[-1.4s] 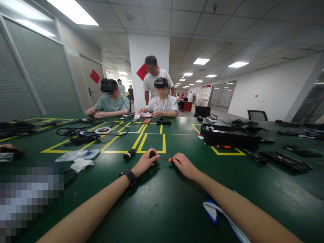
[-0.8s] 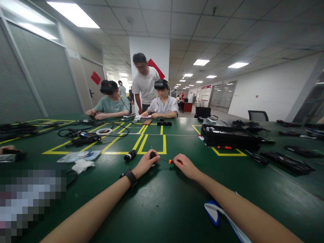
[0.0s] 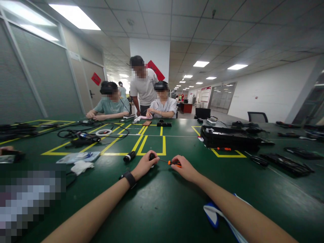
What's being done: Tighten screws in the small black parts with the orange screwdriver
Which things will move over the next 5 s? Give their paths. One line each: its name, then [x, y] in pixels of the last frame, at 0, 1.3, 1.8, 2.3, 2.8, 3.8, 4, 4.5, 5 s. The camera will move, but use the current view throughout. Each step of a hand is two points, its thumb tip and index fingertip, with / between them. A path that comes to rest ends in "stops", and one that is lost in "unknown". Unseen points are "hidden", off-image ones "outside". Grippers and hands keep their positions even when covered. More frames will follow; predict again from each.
right hand: [173, 165]/[173, 163] [175, 162]/[174, 165] [175, 162]/[174, 164] [175, 162]/[173, 163] [175, 163]/[173, 162] [174, 164]/[173, 161] [176, 162]/[174, 165] [177, 158]/[175, 160] [174, 164]/[173, 159]

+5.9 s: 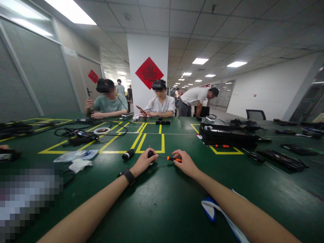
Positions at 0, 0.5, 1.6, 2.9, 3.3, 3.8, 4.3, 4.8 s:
right hand: [176, 161]/[173, 155] [175, 160]/[173, 160] [175, 158]/[174, 162] [175, 160]/[173, 160] [174, 158]/[173, 160] [175, 158]/[173, 158] stops

